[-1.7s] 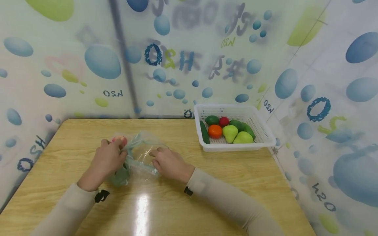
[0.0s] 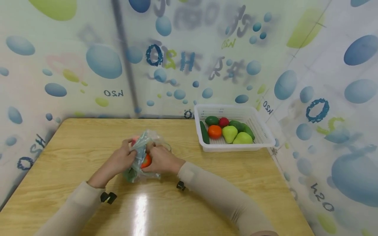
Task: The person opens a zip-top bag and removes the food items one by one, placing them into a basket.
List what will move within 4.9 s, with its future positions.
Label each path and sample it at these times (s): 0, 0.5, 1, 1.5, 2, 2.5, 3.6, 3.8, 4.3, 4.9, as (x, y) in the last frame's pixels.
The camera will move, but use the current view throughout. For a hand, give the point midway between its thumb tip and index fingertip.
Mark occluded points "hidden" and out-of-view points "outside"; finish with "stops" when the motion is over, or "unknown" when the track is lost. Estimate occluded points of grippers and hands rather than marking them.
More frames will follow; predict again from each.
clear and green zip-top bag: (144, 157) (142, 158) (138, 158) (138, 156) stops
orange persimmon with green calyx: (146, 160) (148, 158) (152, 155) (172, 142) (209, 127) (221, 135) (221, 140) stops
left hand: (130, 144) (133, 145) (129, 145) (126, 144) stops
right hand: (141, 162) (146, 157) (146, 156) (166, 143) (204, 129) (217, 137) (216, 136) (212, 132) (182, 133) (139, 157)

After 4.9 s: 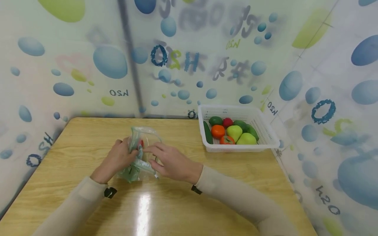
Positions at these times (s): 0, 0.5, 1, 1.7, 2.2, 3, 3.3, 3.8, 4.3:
clear and green zip-top bag: (140, 154) (142, 157) (141, 158) (143, 160) (145, 159) (147, 158) (143, 156) (141, 151) (140, 149)
round pinkish-red fruit: (141, 144) (145, 148) (146, 148) (148, 149) (152, 150) (156, 148) (155, 147) (165, 142) (198, 128)
left hand: (128, 144) (132, 151) (134, 152) (137, 152) (136, 149) (139, 147) (136, 145) (130, 141) (125, 139)
right hand: (143, 156) (146, 149) (143, 149) (144, 149) (147, 149) (150, 148) (149, 148) (159, 143) (192, 129)

